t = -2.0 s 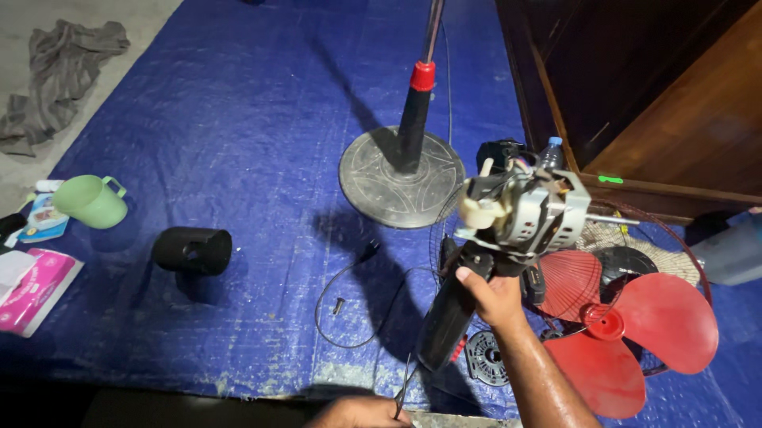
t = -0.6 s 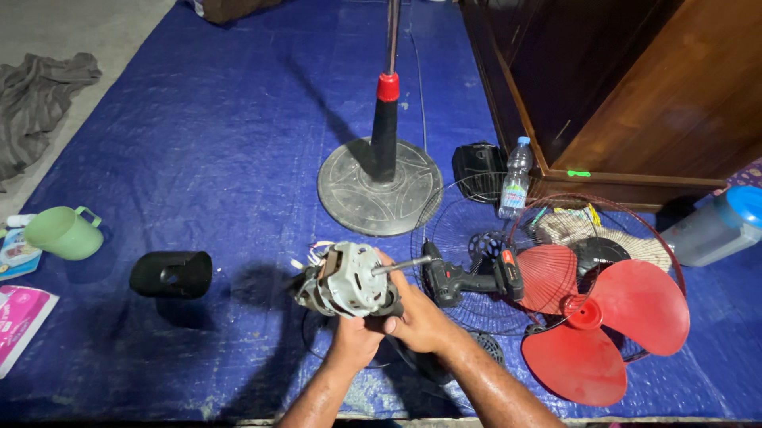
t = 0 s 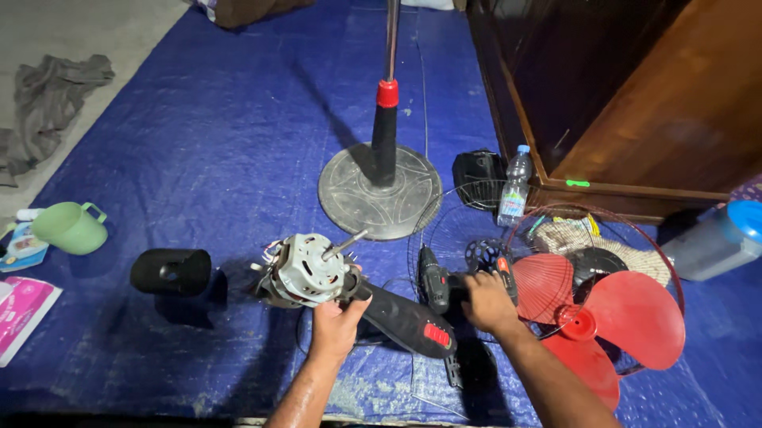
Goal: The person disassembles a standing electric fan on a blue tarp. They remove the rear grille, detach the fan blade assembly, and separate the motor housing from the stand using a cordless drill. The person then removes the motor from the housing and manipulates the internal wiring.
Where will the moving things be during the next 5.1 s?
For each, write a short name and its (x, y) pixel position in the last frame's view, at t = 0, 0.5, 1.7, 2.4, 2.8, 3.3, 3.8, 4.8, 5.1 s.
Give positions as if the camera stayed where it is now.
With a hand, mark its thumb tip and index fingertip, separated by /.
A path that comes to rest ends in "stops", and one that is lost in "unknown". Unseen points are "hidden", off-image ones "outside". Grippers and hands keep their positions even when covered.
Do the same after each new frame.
fan motor with black control housing: (345, 291) (328, 303) (271, 332) (288, 315) (291, 266) (245, 209) (246, 213) (224, 201) (237, 190)
fan stand with round base and red collar: (383, 153) (383, 153) (383, 153) (383, 153) (383, 153) (383, 153) (380, 140) (420, 182) (424, 205)
cordless drill: (462, 285) (465, 283) (315, 251) (335, 235) stops
left hand: (367, 295)/(354, 269) (349, 307)/(336, 284) (274, 323)/(247, 303) (306, 317)/(298, 299) (315, 263)/(302, 238) (317, 247)/(300, 225) (321, 242)/(301, 220) (323, 246)/(277, 211) (327, 244)/(297, 213)
right hand: (468, 299)/(465, 274) (458, 296)/(459, 269) (319, 266)/(309, 254) (457, 353)/(472, 331) (391, 339)/(401, 283) (387, 171)/(392, 150) outside (420, 10)/(437, 42) (419, 63)/(437, 93)

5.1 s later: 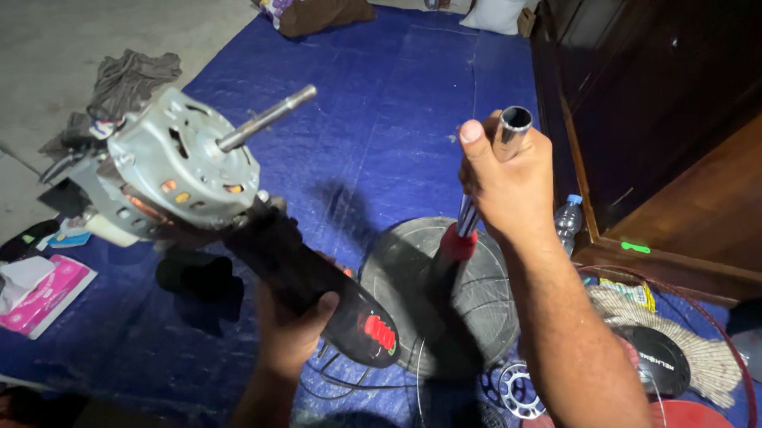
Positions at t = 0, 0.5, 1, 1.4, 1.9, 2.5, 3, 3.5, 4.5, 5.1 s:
fan motor with black control housing: (250, 226) (255, 177) (369, 99) (416, 69) (466, 48) (438, 6) (496, 15) (559, 18) (596, 17) outside
fan stand with round base and red collar: (445, 273) (464, 256) (480, 232) (499, 232) (502, 271) (502, 283) (487, 295) (506, 286) (496, 269) (498, 262)
left hand: (333, 296)/(309, 255) (358, 268)/(317, 204) (435, 197)/(425, 152) (466, 159)/(455, 109) (501, 131)/(475, 63) (484, 57)/outside (541, 39)/outside (596, 53)/outside (602, 103)/outside (595, 89)/outside
right hand: (461, 124)/(478, 156) (505, 132)/(506, 162) (473, 190)/(474, 200) (490, 213)/(477, 211) (471, 243)/(471, 222) (464, 225)/(464, 212) (452, 230)/(455, 222) (473, 234)/(474, 226) (469, 232)/(488, 198) (481, 230)/(483, 210)

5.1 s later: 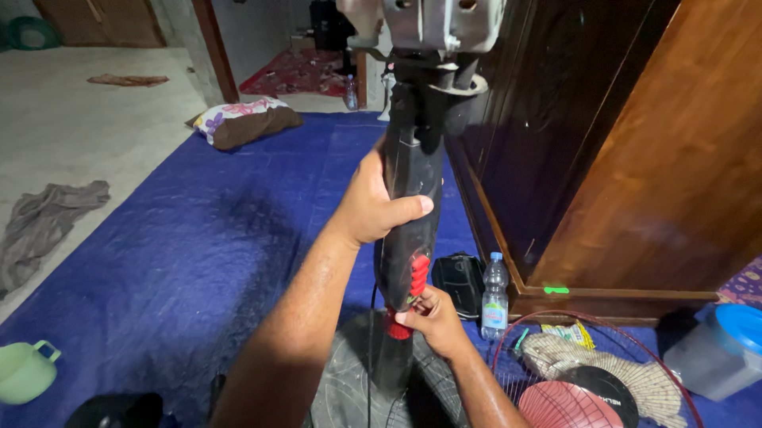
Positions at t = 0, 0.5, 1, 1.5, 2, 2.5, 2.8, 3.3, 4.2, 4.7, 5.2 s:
fan motor with black control housing: (417, 137) (417, 143) (418, 146) (422, 150) (416, 135) (419, 140) (412, 143) (422, 153) (447, 166) (436, 168) (435, 162)
fan stand with round base and red collar: (394, 359) (394, 362) (392, 360) (388, 365) (393, 358) (387, 362) (390, 365) (391, 368) (389, 390) (383, 372) (387, 372)
left hand: (426, 204)/(424, 139) (433, 200)/(422, 142) (442, 190)/(415, 147) (445, 195)/(416, 153) (446, 152)/(414, 94) (447, 166)/(411, 109) (445, 166)/(411, 115) (448, 179)/(416, 133) (400, 293)/(388, 276) (419, 319)/(395, 295) (422, 325)/(398, 299)
right hand: (398, 317)/(397, 297) (392, 308)/(404, 302) (401, 317)/(406, 288) (393, 315)/(397, 297) (398, 308)/(402, 295) (392, 299)/(401, 290) (395, 300)/(405, 288) (397, 305)/(425, 285) (402, 311)/(415, 273) (396, 305)/(408, 266) (400, 298)/(406, 272)

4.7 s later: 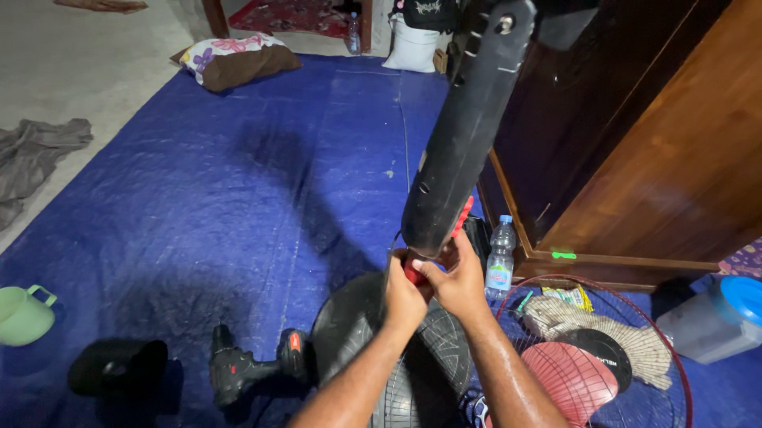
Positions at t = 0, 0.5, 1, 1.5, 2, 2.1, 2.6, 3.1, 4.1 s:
left hand: (436, 277)/(413, 252) (439, 284)/(415, 257) (440, 270)/(421, 252) (440, 280)/(419, 251) (436, 284)/(429, 258) (430, 288)/(435, 264) (435, 285)/(429, 244) (434, 287)/(431, 248) (432, 292)/(432, 263)

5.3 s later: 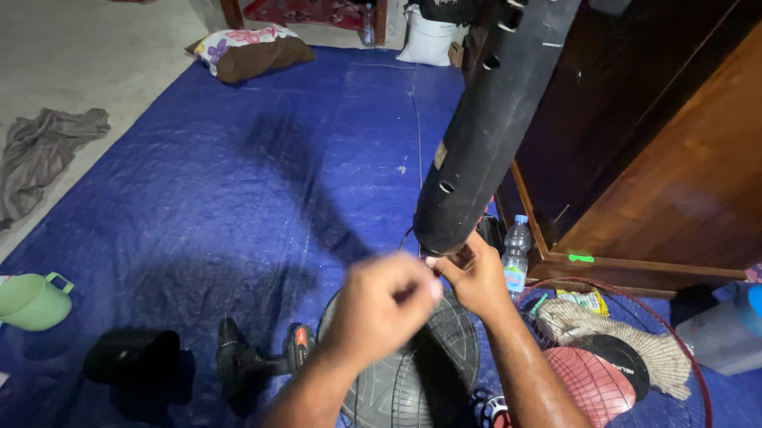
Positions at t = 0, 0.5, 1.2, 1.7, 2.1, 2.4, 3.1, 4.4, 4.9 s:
fan motor with black control housing: (493, 117) (491, 115) (487, 127) (495, 132) (496, 115) (492, 116) (509, 114) (500, 116) (498, 119)
fan stand with round base and red collar: (411, 333) (409, 323) (406, 322) (396, 324) (400, 320) (402, 315) (409, 310) (412, 323) (410, 327)
cordless drill: (262, 363) (262, 363) (262, 363) (262, 363) (242, 363) (241, 349) (297, 270) (339, 372) (335, 375)
left hand: (442, 293)/(427, 259) (497, 199)/(460, 125) (489, 210)/(453, 129) (275, 331)/(261, 336) (281, 345)/(258, 363) (269, 334)/(252, 330) (341, 328)/(335, 287) (378, 349)/(371, 332) (375, 341)/(368, 326)
right hand: (433, 261)/(437, 232) (433, 263)/(440, 230) (426, 272)/(441, 231) (432, 257)/(451, 215) (443, 252)/(450, 213) (448, 243)/(465, 198) (486, 227)/(466, 184) (505, 214)/(446, 188) (505, 215)/(445, 189)

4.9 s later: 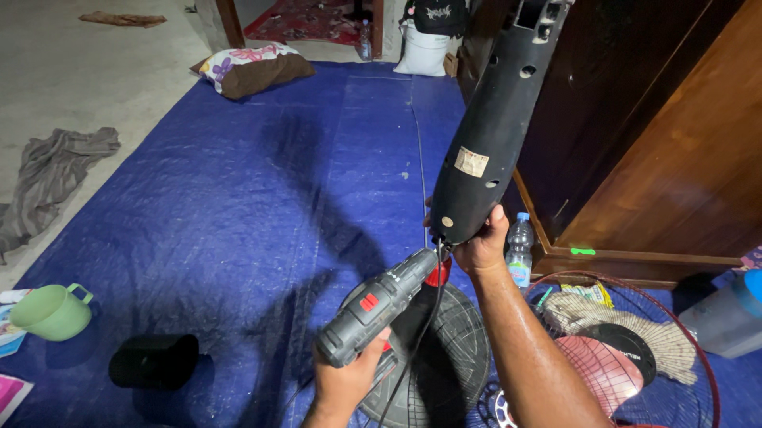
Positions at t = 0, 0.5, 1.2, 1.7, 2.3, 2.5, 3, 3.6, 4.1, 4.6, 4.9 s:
cordless drill: (370, 323) (377, 322) (380, 330) stops
left hand: (388, 332)/(380, 318) (398, 341)/(386, 328) (403, 343)/(387, 328) (414, 354)/(408, 332) (413, 348)/(402, 345) (413, 349)/(403, 344) (411, 349)/(404, 336) (409, 350)/(403, 336) (410, 348)/(404, 330) (406, 341)/(406, 325) (413, 343)/(410, 333)

